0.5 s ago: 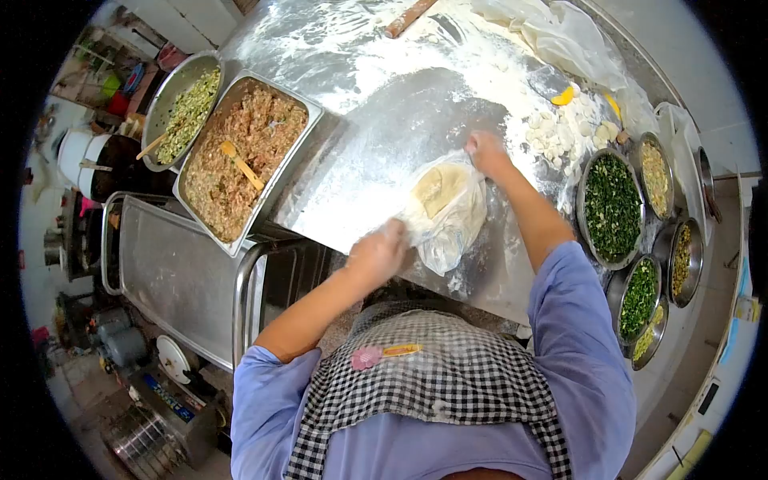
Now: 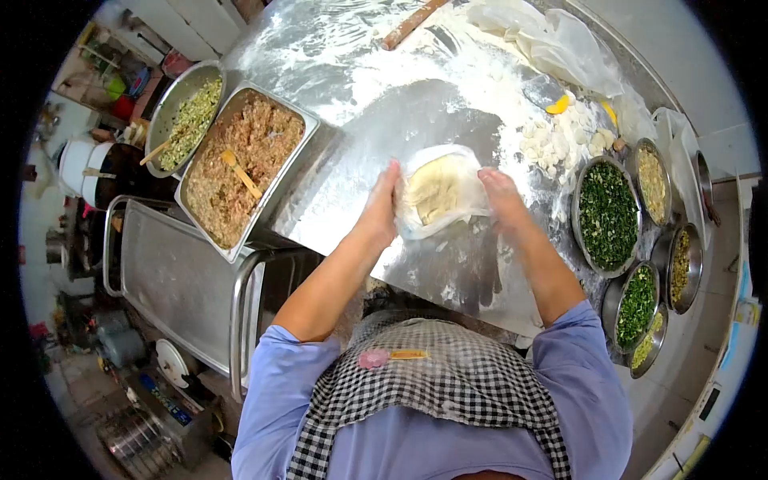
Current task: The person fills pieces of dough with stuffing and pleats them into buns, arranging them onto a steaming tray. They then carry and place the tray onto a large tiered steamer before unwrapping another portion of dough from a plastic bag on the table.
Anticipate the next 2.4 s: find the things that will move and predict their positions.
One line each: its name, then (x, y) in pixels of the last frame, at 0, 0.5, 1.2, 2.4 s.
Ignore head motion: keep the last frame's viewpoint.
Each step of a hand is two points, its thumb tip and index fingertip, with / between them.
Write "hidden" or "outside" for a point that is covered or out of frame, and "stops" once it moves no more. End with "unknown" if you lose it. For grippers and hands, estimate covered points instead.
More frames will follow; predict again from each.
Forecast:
translucent white plastic bag: (442, 192) (419, 198) (428, 185) (478, 76)
large pale dough lump: (437, 190) (417, 193) (424, 195) (447, 112)
left hand: (396, 161)/(413, 172) (351, 164)/(354, 158) (425, 146)/(419, 155) (479, 48)/(464, 60)
right hand: (481, 175)/(472, 179) (485, 196)/(483, 206) (457, 143)/(451, 153) outside

